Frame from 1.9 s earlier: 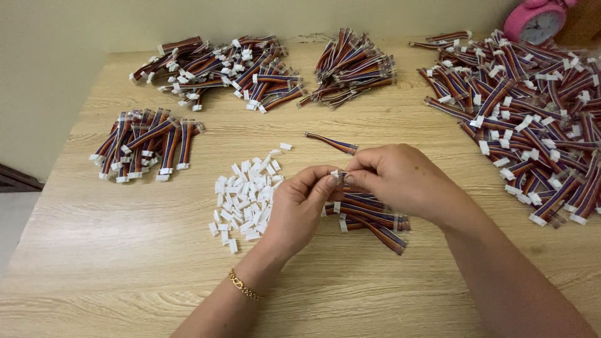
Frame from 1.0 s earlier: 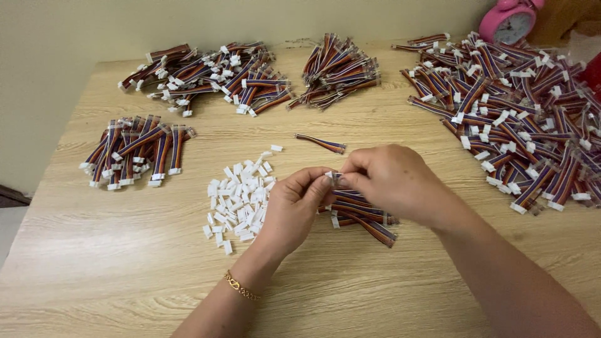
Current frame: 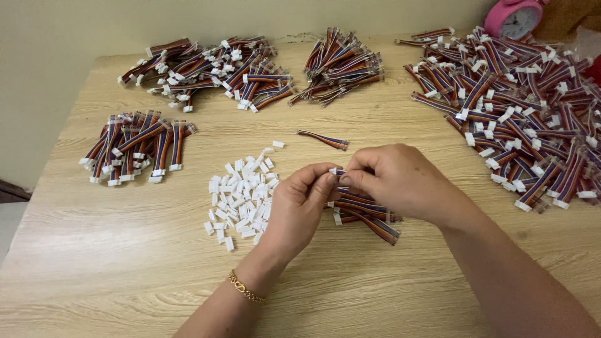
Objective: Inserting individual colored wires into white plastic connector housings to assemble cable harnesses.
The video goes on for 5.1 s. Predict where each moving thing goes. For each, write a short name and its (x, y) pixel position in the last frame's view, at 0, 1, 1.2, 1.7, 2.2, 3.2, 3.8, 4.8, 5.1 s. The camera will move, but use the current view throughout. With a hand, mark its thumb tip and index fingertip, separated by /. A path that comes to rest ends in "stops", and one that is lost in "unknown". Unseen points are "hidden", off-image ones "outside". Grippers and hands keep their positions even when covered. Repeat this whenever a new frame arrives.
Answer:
white plastic connector housing: (333, 171) (333, 177) (331, 178) (325, 193) hidden hidden hidden hidden hidden
multicolored ribbon cable: (323, 140) (323, 140) (323, 140) (325, 139) (296, 164) (287, 172) (309, 167) (315, 177) (314, 174)
left hand: (331, 177)/(340, 170) (333, 180)/(340, 171) (332, 181)/(336, 176) (322, 182)/(320, 167) (323, 169)/(326, 162) (302, 163)/(312, 173) (276, 152)/(288, 150) (302, 162)/(312, 164) (307, 164)/(315, 163)
right hand: (348, 178)/(352, 191) (346, 177)/(352, 191) (346, 177)/(350, 196) (337, 146)/(340, 142) (328, 170)/(323, 179) (313, 176)/(315, 166) (332, 173)/(332, 163) (323, 180)/(318, 186) (317, 179)/(311, 181)

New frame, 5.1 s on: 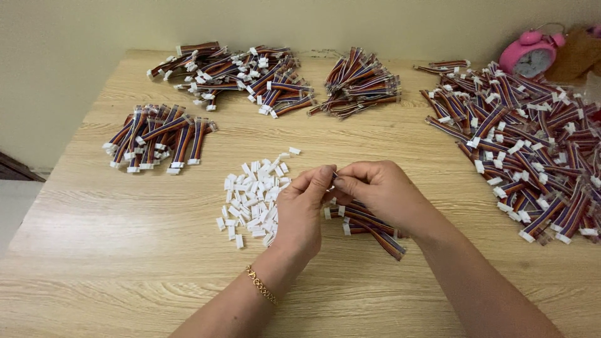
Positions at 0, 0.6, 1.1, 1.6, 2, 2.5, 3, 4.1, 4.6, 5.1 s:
multicolored ribbon cable: (338, 177) (342, 176) (344, 178) (356, 166) (364, 166) (351, 181) stops
white plastic connector housing: (295, 150) (295, 150) (295, 150) (306, 157) (317, 164) (335, 175) (337, 177) stops
left hand: (331, 168)/(336, 168) (306, 161)/(343, 169) (332, 168)/(341, 171) (293, 155)/(290, 157) (314, 152)/(312, 144) (329, 171)/(335, 165) (331, 170)/(336, 167) (334, 174)/(338, 169) (333, 176)/(339, 168) (332, 175)/(339, 174)
right hand: (338, 183)/(331, 184) (348, 182)/(343, 188) (344, 187)/(338, 193) (358, 172)/(355, 177) (363, 171)/(360, 179) (356, 189)/(354, 195) (358, 189)/(353, 197) (364, 193)/(357, 200) stops

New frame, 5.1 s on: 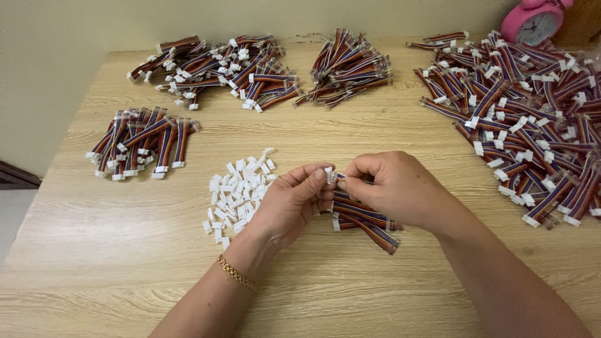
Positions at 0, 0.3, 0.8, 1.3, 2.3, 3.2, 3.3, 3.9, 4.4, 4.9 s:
left hand: (320, 171)/(329, 168) (322, 171)/(330, 167) (324, 172)/(330, 167) (323, 172)/(331, 166) (325, 171)/(333, 171) (334, 177)/(341, 173) (334, 177)/(340, 173) (331, 175)/(340, 172) (331, 177)/(339, 174) (331, 178)/(339, 178)

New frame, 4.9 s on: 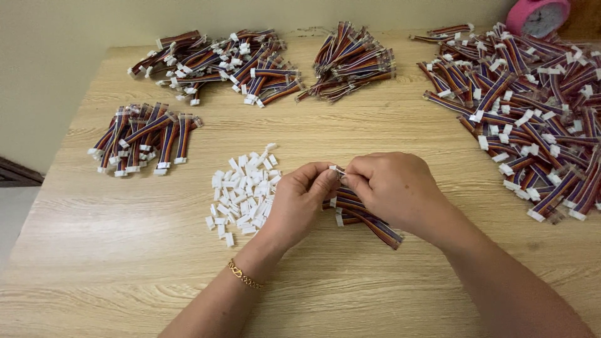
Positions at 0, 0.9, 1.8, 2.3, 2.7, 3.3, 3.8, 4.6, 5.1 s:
right hand: (351, 179)/(360, 191) (359, 174)/(355, 180) (358, 184)/(357, 186) (357, 181)/(356, 187) (359, 178)/(355, 187) (355, 179)/(358, 187) (355, 177)/(351, 181) (353, 176)/(356, 182) (352, 174)/(354, 184)

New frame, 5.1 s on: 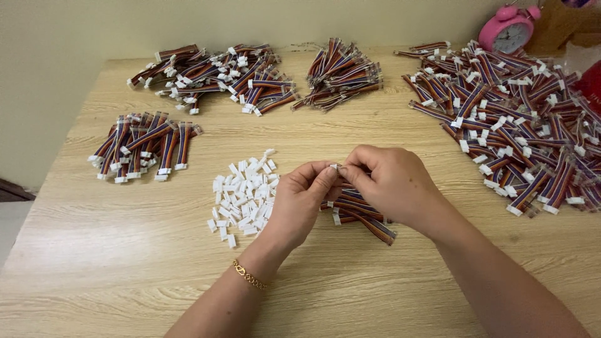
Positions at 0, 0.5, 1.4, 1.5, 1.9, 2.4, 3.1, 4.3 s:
multicolored ribbon cable: (342, 169) (342, 171) (347, 172) (347, 173) (346, 172) (347, 175) (351, 178) (347, 180)
white plastic connector housing: (334, 167) (336, 170) (340, 171) (340, 171) (333, 166) (336, 169) (343, 174) (340, 179)
left hand: (330, 169)/(338, 168) (334, 173)/(340, 170) (337, 174)/(343, 168) (336, 175)/(342, 168) (328, 168)/(335, 164) (334, 172)/(340, 170) (341, 178)/(347, 174) (338, 181)/(343, 178)
right hand: (347, 172)/(349, 182) (352, 175)/(355, 184) (352, 172)/(359, 184) (353, 169)/(358, 182) (362, 175)/(359, 189) (362, 181)/(361, 194) (358, 187)/(356, 199) (354, 184)/(352, 191)

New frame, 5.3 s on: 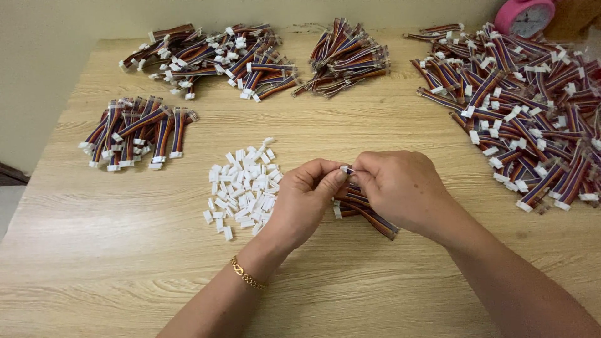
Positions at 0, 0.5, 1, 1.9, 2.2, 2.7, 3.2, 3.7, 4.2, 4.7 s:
bunch of ribbon cables with white connectors: (359, 205) (359, 205) (359, 205) (359, 205) (367, 198) (325, 129) (204, 119) (203, 103) stops
left hand: (341, 172)/(348, 170) (324, 166)/(325, 153) (334, 171)/(335, 162) (360, 198)/(349, 155) (348, 189)/(352, 167) (302, 131)/(302, 119) (223, 141)/(184, 105) (221, 143)/(208, 121) (356, 125)/(349, 95) (379, 157)/(376, 143)
right hand: (358, 174)/(366, 188) (389, 132)/(384, 136) (388, 73)/(384, 64) (370, 54)/(376, 40) (358, 81)/(362, 64) (371, 102)/(371, 91) (368, 108)/(369, 97) (378, 103)/(382, 90) (369, 74)/(370, 58) (293, 24)/(300, 25)

